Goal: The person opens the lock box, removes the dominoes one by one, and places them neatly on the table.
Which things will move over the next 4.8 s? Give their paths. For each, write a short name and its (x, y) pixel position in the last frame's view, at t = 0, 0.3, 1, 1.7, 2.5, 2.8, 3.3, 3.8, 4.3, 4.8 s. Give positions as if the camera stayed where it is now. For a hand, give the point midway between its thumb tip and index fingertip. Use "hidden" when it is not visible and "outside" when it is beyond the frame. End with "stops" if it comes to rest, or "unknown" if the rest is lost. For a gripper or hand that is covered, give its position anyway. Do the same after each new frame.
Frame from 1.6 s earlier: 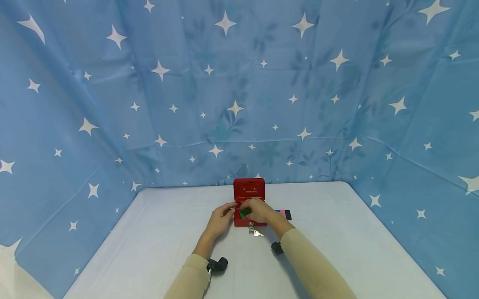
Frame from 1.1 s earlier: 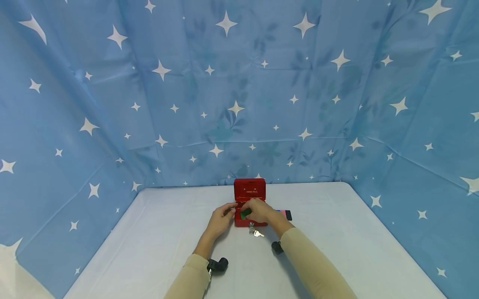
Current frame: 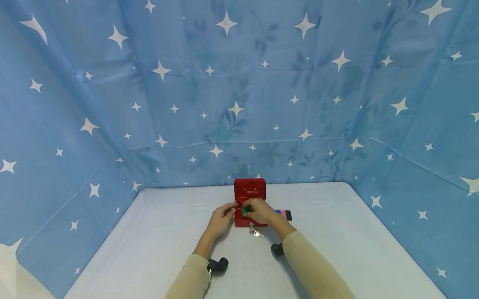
green domino: (245, 211) (245, 209) (251, 203) (257, 202) (263, 202) (266, 203) (269, 203) (273, 203) (277, 204) (282, 205)
right hand: (247, 213) (248, 210) (253, 204) (260, 203) (266, 203) (269, 203) (272, 203) (276, 203) (280, 205) (284, 206)

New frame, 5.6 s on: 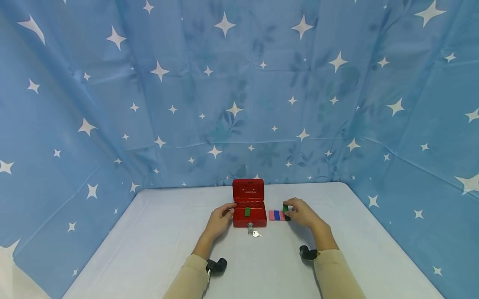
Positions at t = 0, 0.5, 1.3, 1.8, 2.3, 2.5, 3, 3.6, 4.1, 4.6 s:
right hand: (288, 209) (291, 211) (295, 213) (297, 215) (296, 216) (296, 216) (296, 216) (288, 211) (270, 203) (260, 207)

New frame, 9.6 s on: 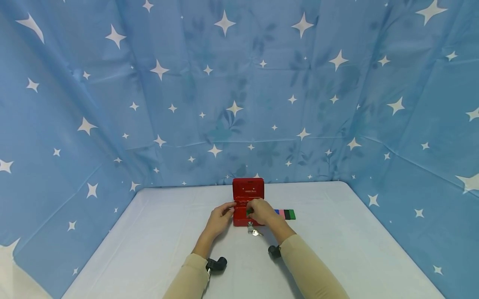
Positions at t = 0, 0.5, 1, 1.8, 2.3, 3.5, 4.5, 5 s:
green domino: (249, 212) (249, 210) (251, 207) (258, 201) (265, 200) (276, 202) (285, 204) (288, 205)
right hand: (250, 216) (250, 215) (251, 209) (261, 203) (267, 202) (279, 204) (287, 206) (292, 207)

